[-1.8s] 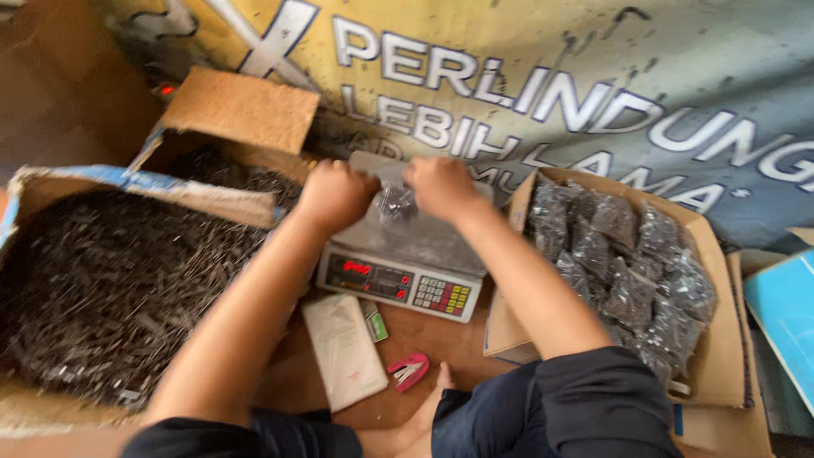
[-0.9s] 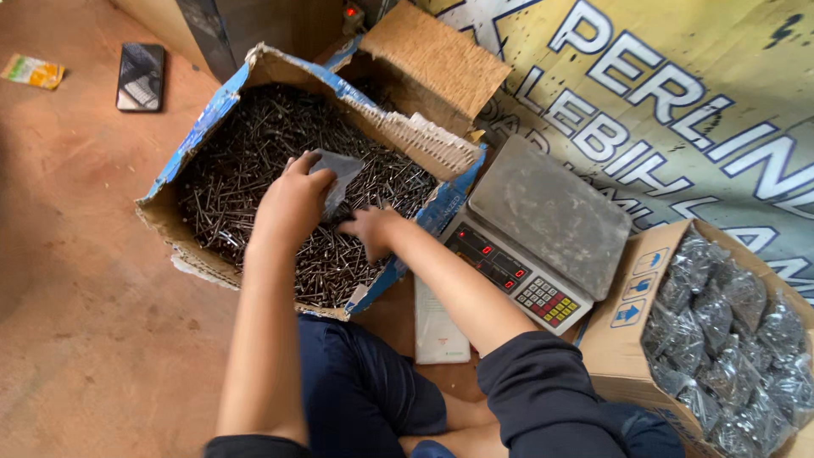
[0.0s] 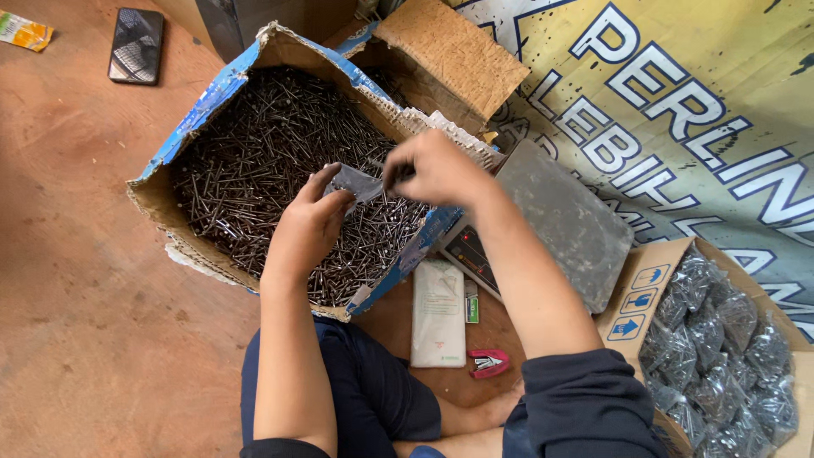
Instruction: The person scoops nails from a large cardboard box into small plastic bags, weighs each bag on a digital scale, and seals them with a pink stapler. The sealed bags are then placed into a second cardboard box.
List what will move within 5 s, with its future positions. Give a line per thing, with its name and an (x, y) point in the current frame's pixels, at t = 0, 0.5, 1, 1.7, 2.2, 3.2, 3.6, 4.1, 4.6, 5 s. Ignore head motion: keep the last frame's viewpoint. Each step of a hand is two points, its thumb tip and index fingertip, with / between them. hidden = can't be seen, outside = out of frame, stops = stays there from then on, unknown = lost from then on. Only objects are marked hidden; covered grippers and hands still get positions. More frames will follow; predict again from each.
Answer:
small clear plastic bag of nails: (355, 190) (347, 191) (350, 194) (613, 216) (592, 237) (592, 237) (601, 227) (630, 359) (582, 347) (551, 340)
left hand: (348, 202)/(350, 198) (344, 202)/(348, 199) (351, 205)/(354, 201) (600, 198)/(609, 192) (497, 367)/(509, 353) (513, 318)/(535, 304) (551, 269)/(576, 260) (612, 308)/(635, 291) (555, 337)/(559, 332) (526, 327)/(527, 328)
right hand: (393, 194)/(384, 188) (348, 180)/(339, 167) (384, 196)/(376, 201) (665, 216)/(655, 216) (543, 376)/(538, 372) (580, 327)/(573, 296) (584, 258)/(585, 263) (649, 312)/(637, 312) (591, 338)/(585, 334) (574, 351)/(565, 343)

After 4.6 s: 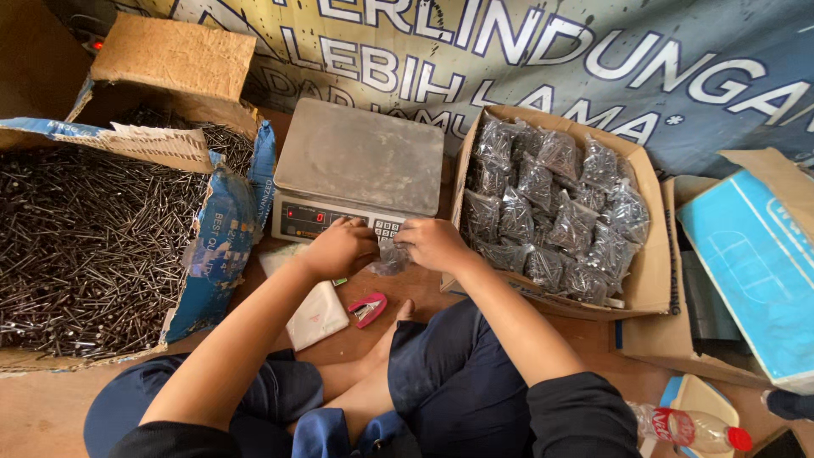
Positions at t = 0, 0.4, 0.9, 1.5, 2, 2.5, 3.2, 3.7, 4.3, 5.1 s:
small clear plastic bag of nails: (389, 257) (373, 265) (374, 260) (372, 268) (374, 268) (371, 263) (369, 266) (366, 266) (364, 268) (371, 261)
left hand: (374, 261)/(377, 254) (357, 265)/(360, 266) (355, 249)/(353, 255) (358, 258)/(353, 261) (358, 262)/(356, 267) (362, 264)/(367, 263) (367, 263)/(372, 261) (362, 261)/(365, 257) (363, 260)/(365, 257) (354, 254)/(357, 257)
right hand: (402, 244)/(398, 244) (409, 262)/(400, 260) (407, 255)/(407, 258) (407, 254)/(403, 261) (408, 258)/(401, 260) (384, 260)/(383, 261) (380, 251)/(379, 237) (380, 265)/(376, 260) (372, 258)/(367, 245) (398, 260)/(399, 255)

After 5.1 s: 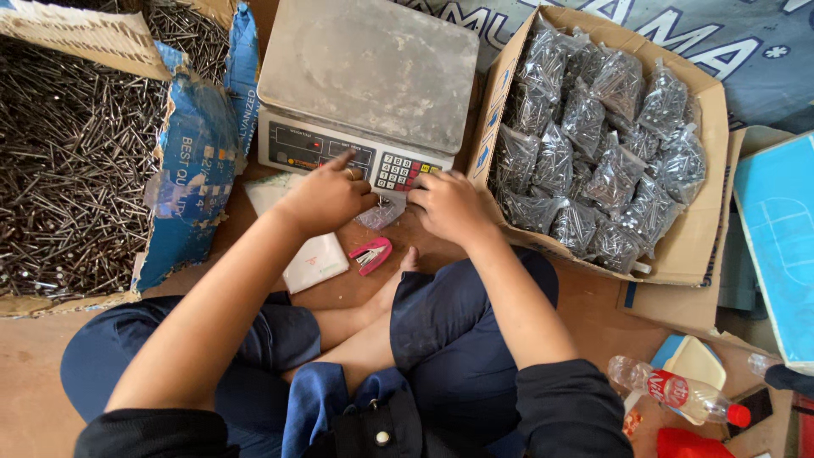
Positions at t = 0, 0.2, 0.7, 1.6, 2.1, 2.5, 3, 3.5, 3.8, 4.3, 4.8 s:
left hand: (362, 199)/(365, 203) (365, 205)/(364, 201) (377, 203)/(377, 196) (360, 179)/(369, 183) (364, 181)/(366, 165) (358, 181)/(365, 180) (368, 186)/(372, 167) (361, 190)/(363, 194) (361, 201)/(360, 190) (361, 192)/(357, 187) (379, 193)/(377, 190)
right hand: (413, 207)/(414, 201) (417, 228)/(410, 167) (386, 212)/(389, 185) (408, 191)/(402, 192) (410, 190)/(409, 169) (409, 190)/(402, 188) (404, 193)/(402, 175) (403, 200)/(403, 202) (399, 201)/(401, 197) (404, 195)/(404, 192) (404, 197)/(406, 191)

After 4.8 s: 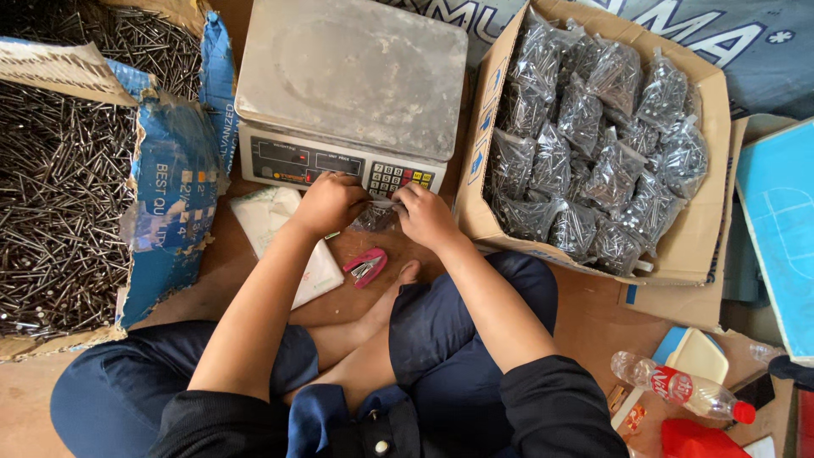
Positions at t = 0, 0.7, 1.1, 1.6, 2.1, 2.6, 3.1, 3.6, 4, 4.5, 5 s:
pink stapler: (366, 266) (370, 258) (402, 212) (414, 195) (429, 198) (423, 82) (436, 90) (430, 101) stops
left hand: (367, 204)/(365, 201) (369, 209)/(367, 201) (387, 224)/(393, 202) (394, 194)/(403, 177) (369, 222)/(370, 187) (372, 225)/(368, 189) (359, 201)/(363, 193) (357, 196)/(360, 186) (352, 195)/(358, 185) (347, 205)/(353, 200) (346, 199)/(350, 193)
right hand: (394, 207)/(396, 201) (380, 278)/(361, 247) (389, 235)/(399, 199) (414, 183)/(418, 173) (429, 200)/(439, 176) (412, 84)/(436, 65) (424, 103)/(460, 87) (373, 226)/(386, 180) (396, 204)/(389, 193) (400, 205)/(392, 204) (392, 203)/(391, 197)

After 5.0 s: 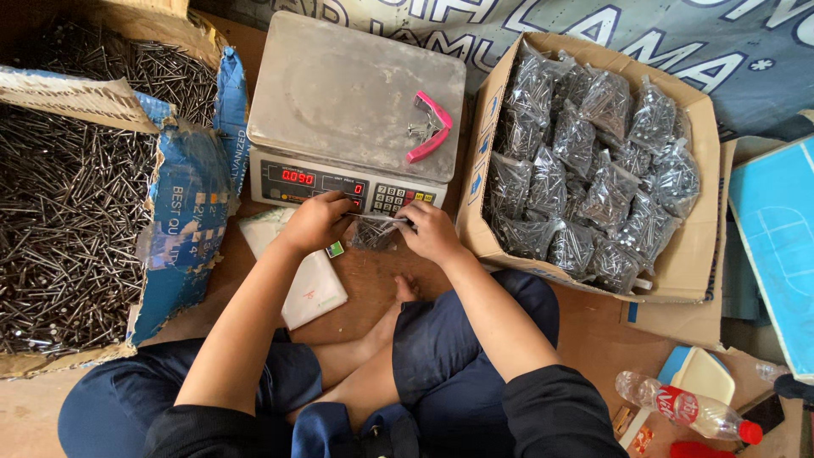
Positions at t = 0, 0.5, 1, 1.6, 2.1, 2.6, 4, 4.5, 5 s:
pink stapler: (432, 126) (432, 126) (432, 126) (432, 126) (432, 126) (422, 117) (397, 215) (399, 209) (395, 220)
left hand: (352, 219)/(356, 213) (357, 222)/(361, 218) (352, 220)/(356, 218) (353, 220)/(353, 217) (376, 227)/(376, 222) (376, 229)/(374, 224) (379, 233)/(373, 226) (364, 234)/(361, 227) (370, 234)/(362, 225)
right hand: (396, 223)/(396, 216) (377, 229)/(378, 201) (394, 224)/(390, 222) (395, 226)/(395, 223) (397, 223)/(395, 214) (405, 129)/(440, 128) (383, 206)/(391, 202) (389, 197)/(395, 201) (382, 215)/(395, 191)

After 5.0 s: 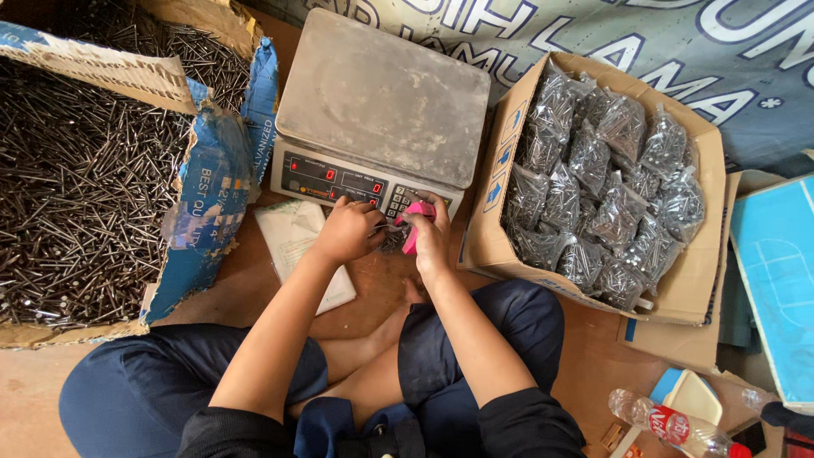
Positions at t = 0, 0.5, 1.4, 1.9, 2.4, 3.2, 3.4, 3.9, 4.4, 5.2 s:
small clear plastic bag of nails: (393, 237) (385, 239) (380, 236) (377, 235) (385, 229) (393, 231) (407, 237) (414, 340) (407, 364) (527, 340)
pink stapler: (416, 220) (409, 220) (401, 217) (393, 212) (398, 258) (390, 294) stops
left hand: (388, 233)/(380, 222) (386, 230)/(376, 225) (381, 231)/(377, 218) (372, 230)/(372, 216) (365, 235)/(359, 202) (381, 219)/(387, 215) (389, 216)/(395, 211) (402, 336)/(408, 337) (414, 410)/(407, 371) (528, 380)/(522, 368)
right hand: (403, 214)/(417, 192) (396, 203)/(400, 203) (384, 204)/(398, 196) (402, 180)/(400, 194) (399, 230)/(402, 229) (409, 217)/(414, 209) (421, 225)/(431, 210) (420, 351)/(421, 322) (426, 404)/(419, 356) (537, 377)/(530, 353)

